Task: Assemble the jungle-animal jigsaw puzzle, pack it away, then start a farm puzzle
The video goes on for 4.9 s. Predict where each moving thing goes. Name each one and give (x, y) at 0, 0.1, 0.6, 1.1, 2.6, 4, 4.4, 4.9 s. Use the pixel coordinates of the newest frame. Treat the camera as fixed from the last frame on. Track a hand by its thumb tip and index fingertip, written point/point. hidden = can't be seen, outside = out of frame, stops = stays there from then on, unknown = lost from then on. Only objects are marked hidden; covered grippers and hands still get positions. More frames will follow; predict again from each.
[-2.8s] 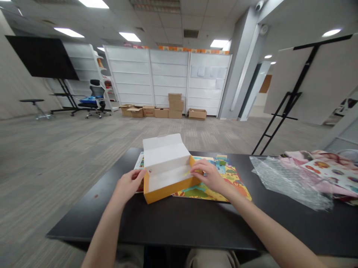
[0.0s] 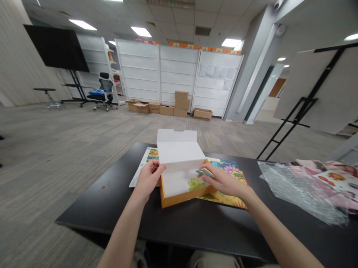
orange puzzle box with white lid: (183, 177) (184, 177) (173, 174) stops
green-backed jigsaw piece: (204, 173) (202, 172) (186, 180) (186, 180) (186, 180) (186, 180) (186, 180) hidden
green-backed jigsaw piece: hidden hidden hidden (219, 164) (220, 160) (218, 155) (204, 156) (182, 180)
left hand: (167, 164)/(163, 166) (167, 164)/(163, 166) (155, 162)/(151, 164) (157, 163)/(152, 166) stops
right hand: (203, 176)/(199, 176) (202, 176)/(197, 171) (219, 159)/(218, 160) (215, 165)/(220, 164) (218, 157)/(218, 159) (218, 156)/(221, 156) (210, 158)/(211, 158) (214, 156)/(211, 156)

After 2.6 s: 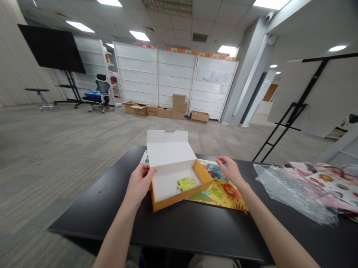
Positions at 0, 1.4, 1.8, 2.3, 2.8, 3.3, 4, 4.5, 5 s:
orange puzzle box with white lid: (176, 179) (176, 179) (177, 179) (175, 179) (173, 178) (173, 178) (169, 179) stops
green-backed jigsaw piece: (218, 163) (216, 158) (203, 159) (182, 184) (182, 184) (182, 184) hidden hidden hidden
green-backed jigsaw piece: hidden hidden hidden (205, 163) (205, 163) (208, 155) (175, 184) stops
green-backed jigsaw piece: hidden hidden hidden hidden hidden hidden (197, 161) (200, 161) (201, 151)
left hand: (158, 167)/(153, 170) (158, 167)/(154, 170) (157, 168)/(154, 170) (156, 168)/(153, 170) (154, 166)/(150, 169) (154, 166)/(150, 170) (149, 167)/(145, 170) (146, 168)/(144, 170) (146, 168)/(143, 170)
right hand: (217, 160)/(216, 162) (216, 159)/(219, 159) (209, 161)/(210, 161) (213, 159)/(209, 159) (204, 167)/(206, 161) (208, 152)/(212, 154) (198, 148)/(198, 152) (196, 165)/(200, 161) (200, 151)/(201, 151)

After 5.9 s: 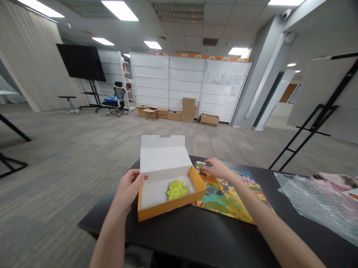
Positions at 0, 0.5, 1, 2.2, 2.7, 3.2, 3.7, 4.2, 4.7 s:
orange puzzle box with white lid: (167, 185) (165, 185) (159, 181) stops
jigsaw corner section with foliage: (201, 167) (201, 165) (202, 164) (205, 163) (207, 162) (184, 168) (172, 167) (151, 163) (167, 171)
left hand: (148, 173)/(143, 174) (146, 170)/(142, 174) (135, 170)/(133, 174) (131, 174)/(127, 173) (144, 172)/(143, 170) (182, 179)/(178, 165) (164, 171)/(165, 168) (154, 167)/(152, 166) (162, 176)/(164, 170)
right hand: (203, 167)/(204, 163) (201, 169)/(204, 163) (202, 160)/(206, 161) (205, 171)/(204, 168) (208, 169)/(207, 167) (187, 170)/(185, 168) (175, 170)/(170, 166) (176, 167)/(175, 167) (170, 170)/(168, 170)

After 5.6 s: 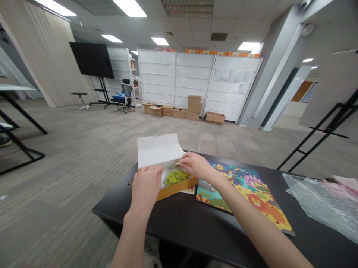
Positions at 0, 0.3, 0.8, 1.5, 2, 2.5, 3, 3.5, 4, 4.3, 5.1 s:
small orange jigsaw piece: hidden hidden (228, 178) (231, 174) (223, 175) (164, 171) hidden hidden hidden hidden hidden
jigsaw section with hippo: (208, 191) (208, 191) (208, 191) (208, 191) (208, 191) (208, 191) (208, 191) (215, 190) (215, 189) (216, 189) (219, 184)
left hand: (159, 173)/(164, 170) (170, 175)/(169, 176) (166, 174)/(163, 170) (242, 212)/(233, 196) (220, 178)/(221, 174) (160, 172)/(161, 172) (208, 193)/(207, 191) (202, 192)/(199, 175) (202, 193)/(200, 176) (202, 193)/(200, 177) (207, 180)/(207, 181)
right hand: (181, 165)/(179, 168) (196, 156)/(194, 157) (227, 180)/(227, 174) (228, 176)/(231, 172) (228, 178)/(224, 176) (212, 179)/(213, 178) (203, 184)/(208, 179) (209, 179)/(210, 174) (209, 183)/(212, 184) (210, 180)/(212, 181) (211, 189)/(211, 181)

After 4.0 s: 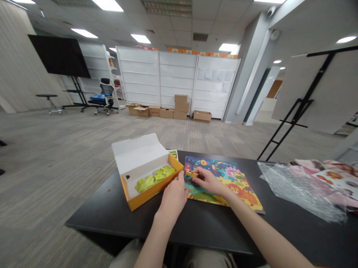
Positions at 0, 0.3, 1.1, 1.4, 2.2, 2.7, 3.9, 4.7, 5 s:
jigsaw section with hippo: (192, 183) (193, 183) (192, 178) (190, 177) (151, 178) (149, 172) (153, 165) hidden hidden
green and teal jigsaw section: hidden hidden hidden (202, 186) (195, 174) (195, 174) hidden hidden hidden
left hand: (186, 188)/(183, 174) (185, 189)/(184, 174) (188, 176)/(189, 176) (189, 173)/(187, 174) (147, 179)/(146, 182) (146, 174)/(144, 177) (150, 173)/(150, 168) (151, 172)/(152, 177) (186, 181)/(185, 186)
right hand: (192, 179)/(195, 179) (192, 176)/(194, 176) (192, 184)/(193, 176) (197, 184)/(196, 180) (195, 171)/(196, 170) (195, 171)/(195, 170) (157, 166)/(161, 168) (186, 152)/(178, 152) (203, 180)/(203, 175)

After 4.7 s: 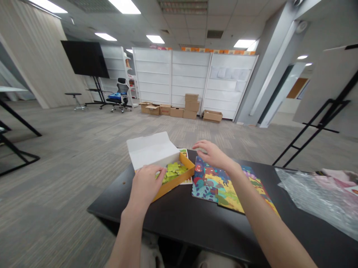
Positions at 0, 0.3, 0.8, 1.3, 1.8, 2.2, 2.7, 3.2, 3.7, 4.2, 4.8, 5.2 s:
jungle jigsaw with lions: (233, 198) (233, 198) (233, 198) (233, 198) (233, 198) (233, 198) (248, 197) (244, 197) (226, 195) (226, 194) (227, 194) (232, 195)
yellow and teal jigsaw piece: hidden (210, 179) (213, 177) (204, 169) (162, 168) hidden hidden hidden hidden hidden hidden hidden
left hand: (163, 169)/(164, 174) (198, 182)/(197, 187) (211, 187)/(210, 173) (200, 172)/(201, 171) (159, 171)/(161, 169) (190, 171)/(189, 172) (240, 219)/(237, 194) (232, 211)/(232, 200) (206, 199)/(211, 192) (222, 207)/(222, 197) (221, 205)/(220, 195) (238, 215)/(235, 194)
right hand: (198, 152)/(190, 151) (214, 181)/(214, 177) (216, 187)/(216, 176) (217, 186)/(215, 178) (215, 181)/(214, 178) (227, 171)/(226, 171) (250, 170)/(248, 174) (246, 173)/(247, 178) (238, 178)/(237, 177) (239, 177)/(240, 178) (242, 182)/(239, 178) (240, 187)/(239, 181)

